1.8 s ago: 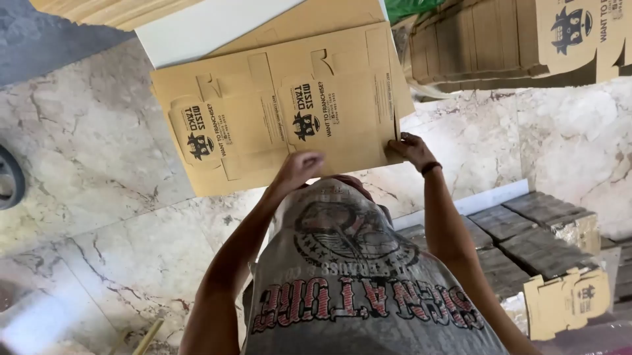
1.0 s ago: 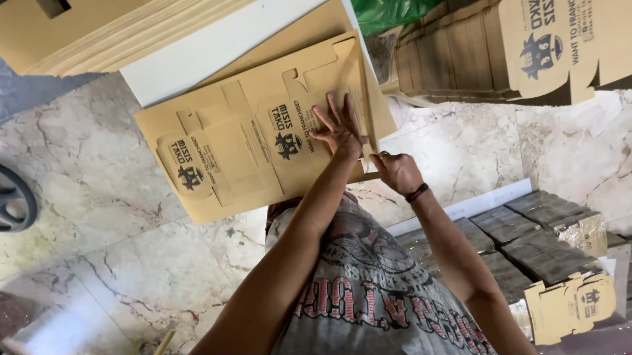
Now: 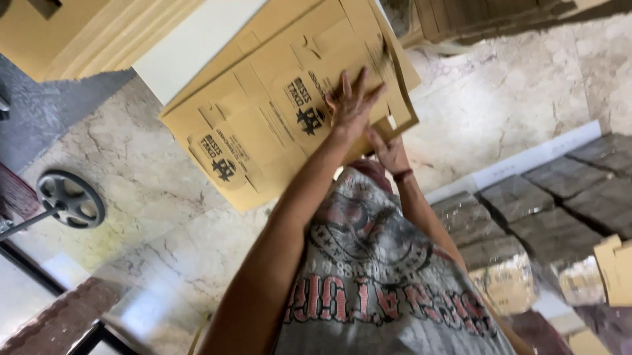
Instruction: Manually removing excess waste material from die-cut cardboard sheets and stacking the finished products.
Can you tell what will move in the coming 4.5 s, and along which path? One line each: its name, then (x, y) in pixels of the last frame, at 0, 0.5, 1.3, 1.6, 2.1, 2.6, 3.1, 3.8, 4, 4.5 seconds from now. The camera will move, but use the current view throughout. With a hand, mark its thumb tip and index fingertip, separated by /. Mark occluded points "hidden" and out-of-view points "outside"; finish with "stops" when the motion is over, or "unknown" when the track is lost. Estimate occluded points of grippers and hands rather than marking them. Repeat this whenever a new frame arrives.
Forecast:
die-cut cardboard sheet (outer frame): (288, 106) (293, 102) (303, 94) (300, 94) (296, 99) (300, 99) (302, 100) (292, 94) (289, 99) (286, 99)
left hand: (355, 121)/(387, 82) (343, 131)/(364, 88) (316, 113)/(355, 97) (325, 109)/(355, 100) (318, 112)/(354, 97) (309, 113)/(339, 86) (285, 102)/(332, 89) (336, 139)/(328, 92) (384, 153)/(388, 100) (393, 130)/(403, 112)
right hand: (369, 132)/(369, 125) (358, 135)/(354, 148) (351, 126)/(358, 131) (354, 125)/(358, 133) (332, 133)/(333, 124) (342, 139)/(339, 145) (323, 152)/(325, 151) (415, 92)/(420, 96) (402, 94)/(406, 94) (424, 72)/(424, 80)

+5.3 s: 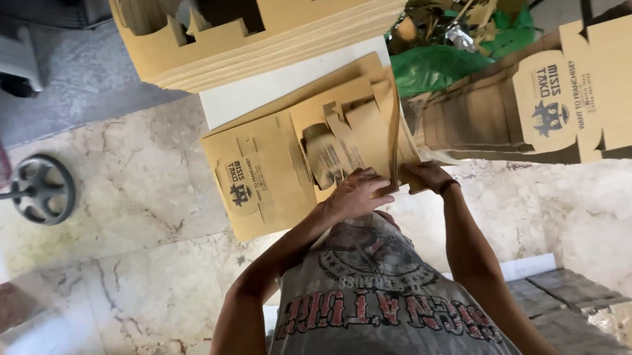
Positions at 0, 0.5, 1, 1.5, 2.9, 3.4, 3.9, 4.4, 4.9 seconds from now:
die-cut cardboard sheet (outer frame): (301, 163) (303, 163) (306, 155) (313, 149) (313, 149) (313, 149) (317, 150) (315, 156) (319, 160)
printed cardboard box blank: (360, 143) (385, 152) (513, 110) outside (586, 94) (586, 94) hidden hidden hidden
left hand: (396, 200)/(389, 189) (396, 203)/(398, 192) (446, 154)/(427, 107) (547, 78)/(535, 45) (439, 170)/(439, 143) (392, 268)/(379, 214) (272, 215)/(255, 208) (231, 227)/(222, 216) (260, 194)/(238, 173)
right hand: (394, 167)/(402, 174) (420, 175)/(429, 180) (528, 177)/(536, 195) outside (589, 149)/(556, 170) (411, 205)/(393, 220) (351, 191)/(356, 194) (316, 201)/(319, 205) (304, 201)/(312, 216)

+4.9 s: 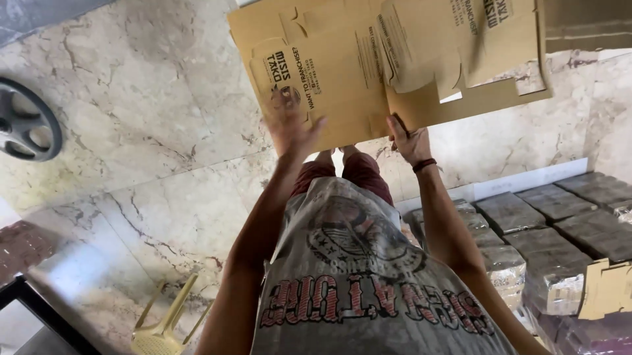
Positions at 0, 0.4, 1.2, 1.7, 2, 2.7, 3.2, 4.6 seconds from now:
die-cut cardboard sheet (outer frame): (380, 64) (387, 72) (381, 84) (379, 79) (383, 73) (379, 72) (382, 70) (382, 78)
left hand: (327, 116)/(295, 88) (352, 100)/(342, 57) (382, 121)/(359, 63) (380, 120)/(358, 62) (376, 120)/(360, 62) (366, 115)/(365, 66) (376, 116)/(365, 63) (325, 125)/(353, 92)
right hand: (386, 120)/(390, 139) (384, 120)/(389, 135) (373, 132)/(368, 145) (370, 133)/(368, 149) (374, 128)/(374, 151) (372, 137)/(372, 149) (370, 136)/(367, 152) (339, 147)/(341, 147)

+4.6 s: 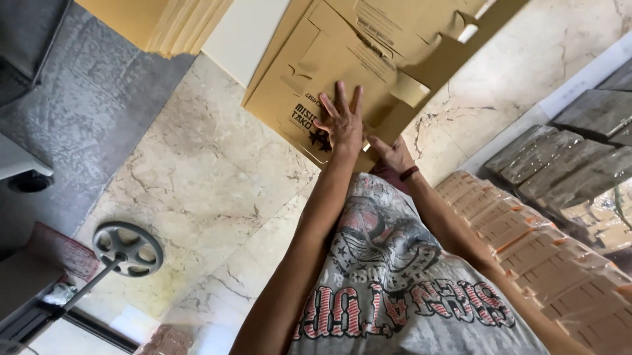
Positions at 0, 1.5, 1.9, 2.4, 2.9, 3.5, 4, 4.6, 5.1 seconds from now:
die-cut cardboard sheet (outer frame): (380, 59) (362, 40) (378, 42) (427, 23) outside (483, 5) outside outside outside
left hand: (350, 130)/(358, 88) (326, 149)/(309, 160) (318, 156)/(307, 160) (308, 152)/(298, 150) (236, 119)/(211, 112) (250, 136)/(214, 119) outside (166, 2)/outside (170, 28)/(77, 18)
right hand: (372, 143)/(374, 142) outside outside outside outside outside outside outside outside

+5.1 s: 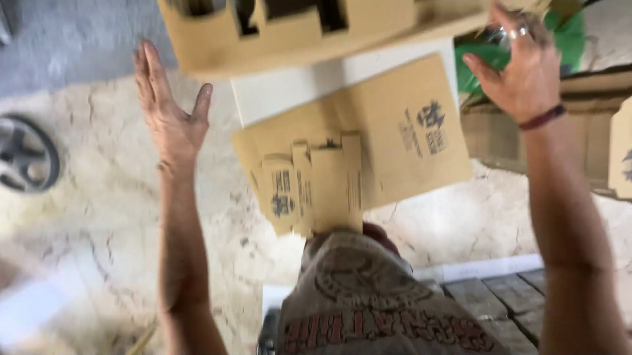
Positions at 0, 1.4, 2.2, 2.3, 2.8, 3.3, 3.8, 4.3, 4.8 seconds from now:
printed cardboard box blank: (314, 187) (301, 188) outside outside outside outside outside outside outside
die-cut printed cardboard sheet: (365, 143) (365, 143) (365, 143) (365, 143) (365, 143) (365, 143) (365, 143) (359, 143) (353, 150)
left hand: (217, 91)/(156, 53) (252, 221)/(242, 203) outside/(615, 169) outside outside outside outside (374, 155)/(355, 141) (270, 214)/(256, 212)
right hand: (461, 58)/(482, 18) (343, 197)/(343, 179) outside outside outside outside outside (499, 191)/(503, 185) (453, 185)/(463, 183)

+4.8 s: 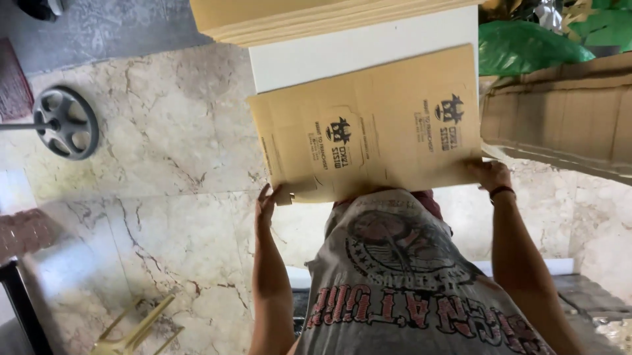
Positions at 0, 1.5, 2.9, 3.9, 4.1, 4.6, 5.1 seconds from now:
die-cut printed cardboard sheet: (367, 128) (366, 114) (366, 126) (382, 135) (375, 139) (368, 139) (358, 141)
left hand: (280, 183)/(268, 182) (443, 130)/(418, 90) (438, 141)/(454, 103) (323, 129)/(324, 92) (325, 175)/(342, 142) (318, 193)/(346, 167) (303, 164)/(318, 149)
right hand: (468, 166)/(479, 166) (465, 141)/(471, 153) (458, 72)/(464, 61) (320, 197)/(324, 196) (311, 202)/(315, 207) (318, 207)/(325, 203) (304, 210)/(308, 215)

